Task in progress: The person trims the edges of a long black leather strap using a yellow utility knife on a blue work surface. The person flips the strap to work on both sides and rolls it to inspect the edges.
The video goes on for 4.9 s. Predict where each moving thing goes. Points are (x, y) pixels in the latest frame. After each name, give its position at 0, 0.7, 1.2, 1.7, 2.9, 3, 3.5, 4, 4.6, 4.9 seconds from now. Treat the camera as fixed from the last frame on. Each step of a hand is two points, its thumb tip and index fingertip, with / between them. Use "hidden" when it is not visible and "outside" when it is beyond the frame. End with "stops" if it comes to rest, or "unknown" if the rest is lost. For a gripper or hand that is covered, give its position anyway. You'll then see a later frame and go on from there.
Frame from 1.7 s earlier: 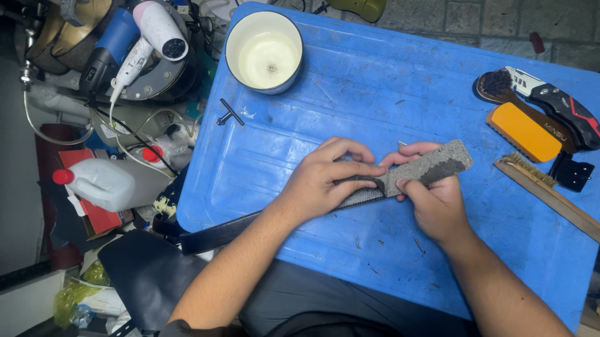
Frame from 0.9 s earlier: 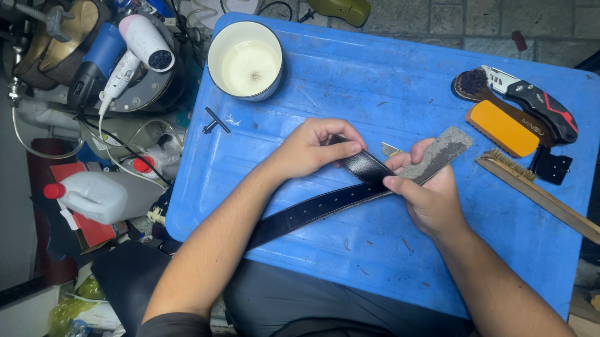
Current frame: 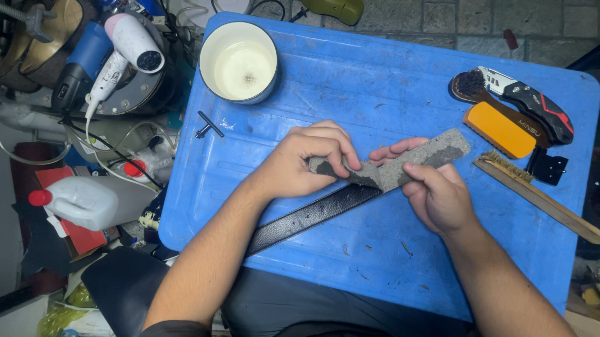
long leather strap layer, grey inner side: (417, 162) (416, 156) (413, 156) (427, 151) (453, 137) (451, 133) (494, 133) (498, 134) (484, 133) (454, 117)
long leather strap layer, grey with glossy black face: (347, 172) (357, 185) (349, 190) (302, 191) (321, 221) (323, 223) (322, 211) (305, 229) (333, 227) (327, 225)
left hand: (336, 177)/(336, 175) (360, 189)/(375, 174) (362, 184)/(369, 176) (273, 210)/(265, 200) (372, 189)/(360, 173) (375, 186)/(361, 174) (340, 216)/(326, 200) (295, 229)/(301, 195) (404, 189)/(384, 206) (388, 179)/(386, 193)
right hand: (408, 166)/(395, 148) (397, 173)/(390, 141) (387, 169)/(382, 150) (422, 152)/(423, 132) (417, 150)/(412, 132) (377, 173)/(370, 165) (462, 133)/(451, 132) (509, 119)/(503, 114) (466, 130)/(454, 123) (404, 152)/(395, 153)

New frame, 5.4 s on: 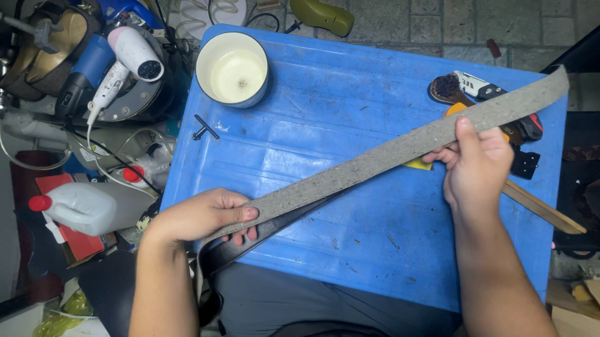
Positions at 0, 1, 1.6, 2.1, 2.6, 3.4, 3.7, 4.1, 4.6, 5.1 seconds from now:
long leather strap layer, grey inner side: (441, 133) (459, 126) (452, 134) (464, 127) (464, 136) (461, 130) (459, 127) (479, 135) (466, 140) (469, 146)
long leather strap layer, grey with glossy black face: (253, 212) (302, 218) (269, 207) (263, 220) (240, 197) (342, 175) (337, 173) (252, 184) (343, 162) (298, 195)
left hand: (258, 213)/(255, 231) (328, 193)/(321, 210) (319, 162)/(300, 176) (363, 175)/(358, 190) (251, 196)/(239, 204) (379, 163)/(376, 180) (354, 175)/(354, 185) (243, 192)/(241, 195) (371, 161)/(346, 157) (315, 194)/(281, 189)
right hand: (469, 116)/(459, 115) (422, 135)/(409, 143) (471, 119)/(453, 122) (379, 159)/(365, 170) (483, 117)/(464, 119) (390, 156)/(374, 175) (432, 132)/(413, 144) (519, 118)/(490, 127) (482, 147)/(462, 133) (397, 146)/(387, 139)

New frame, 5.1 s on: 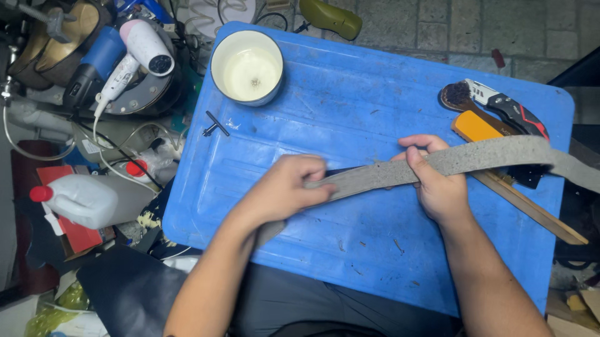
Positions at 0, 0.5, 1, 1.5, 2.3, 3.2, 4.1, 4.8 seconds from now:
long leather strap layer, grey inner side: (483, 154) (452, 168) (462, 186) (483, 194) (483, 195) (485, 180) (487, 205) (519, 227)
long leather strap layer, grey with glossy black face: (314, 190) (225, 200) (299, 195) (307, 194) (339, 180) (354, 157) stops
left hand: (332, 190)/(299, 183) (221, 206)/(192, 197) (335, 189)/(304, 158) (366, 165)/(368, 143) (375, 154)/(371, 145) (365, 161)/(380, 117) (366, 154)/(366, 143) (371, 158)/(377, 148)
right hand: (412, 150)/(402, 143) (412, 151)/(408, 142) (426, 158)/(437, 146) (459, 178)/(438, 168) (414, 152)/(400, 142) (418, 156)/(410, 144) (353, 259)/(341, 247) (291, 165)/(305, 154)

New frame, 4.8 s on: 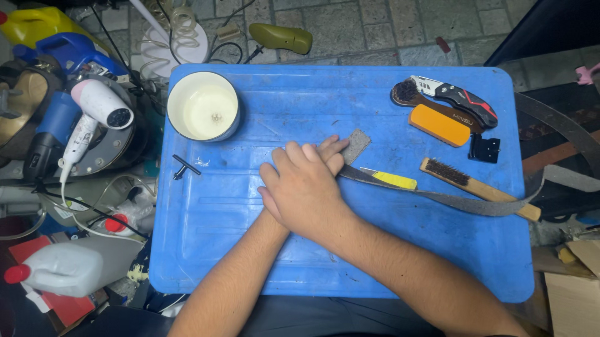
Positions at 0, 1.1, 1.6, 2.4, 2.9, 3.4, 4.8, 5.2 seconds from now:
long leather strap layer, grey inner side: (487, 206) (446, 190) (444, 192) (438, 187) (447, 194) (450, 194) (437, 191) (436, 188)
left hand: (338, 170)/(341, 160) (354, 188)/(337, 140) (352, 188)/(358, 164) (334, 173)/(326, 161) (319, 158)/(341, 159) (316, 158)/(294, 153) (344, 188)/(346, 160) (331, 168)/(332, 158)
right hand: (260, 200)/(271, 186) (362, 179)/(370, 142) (360, 175)/(363, 166) (352, 180)/(359, 162) (366, 182)/(374, 157) (376, 174)/(385, 165) (353, 186)/(362, 169) (353, 180)/(364, 162)

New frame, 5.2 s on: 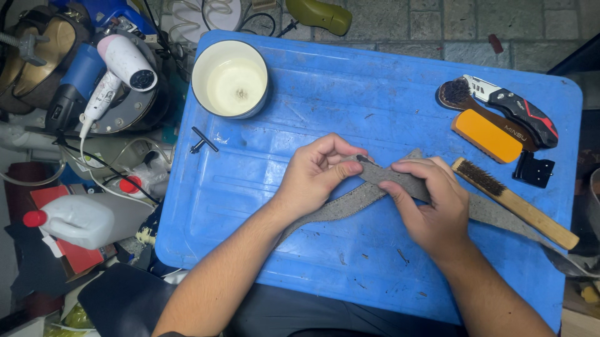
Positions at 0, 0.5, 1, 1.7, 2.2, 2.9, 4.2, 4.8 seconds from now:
long leather strap layer, grey inner side: (473, 208) (412, 176) (420, 181) (396, 173) (395, 174) (396, 172) (342, 193) (352, 170)
left hand: (358, 167)/(360, 156) (309, 120)/(285, 99) (391, 194)/(402, 178) (371, 163)/(370, 157) (383, 180)/(394, 144) (393, 189)/(387, 138) (331, 132)/(329, 98) (344, 149)/(345, 113)
right hand: (381, 184)/(397, 166) (406, 190)/(429, 169) (401, 197)/(409, 163) (400, 181)/(398, 158) (397, 177)/(395, 167) (402, 171)/(401, 151) (355, 301)/(375, 274) (349, 152)/(348, 115)

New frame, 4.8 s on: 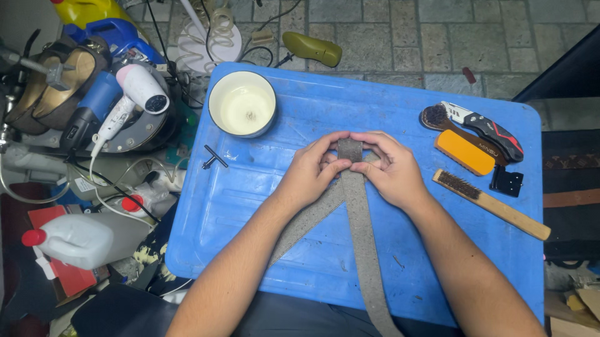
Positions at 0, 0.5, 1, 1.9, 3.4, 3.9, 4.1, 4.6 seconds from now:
long leather strap layer, grey inner side: (354, 183) (357, 181) (369, 183) (359, 173) (364, 171) (362, 175) stops
left hand: (348, 164)/(347, 133) (350, 165)/(347, 137) (360, 164)/(368, 150) (352, 161)/(332, 126) (354, 162)/(348, 118) (351, 165)/(362, 132) (350, 153)/(343, 123) (351, 153)/(342, 129)
right hand: (352, 166)/(350, 134) (358, 166)/(355, 135) (369, 160)/(358, 138) (359, 163)/(360, 121) (364, 153)/(353, 136) (369, 150)/(357, 134) (361, 161)/(357, 131) (356, 163)/(361, 118)

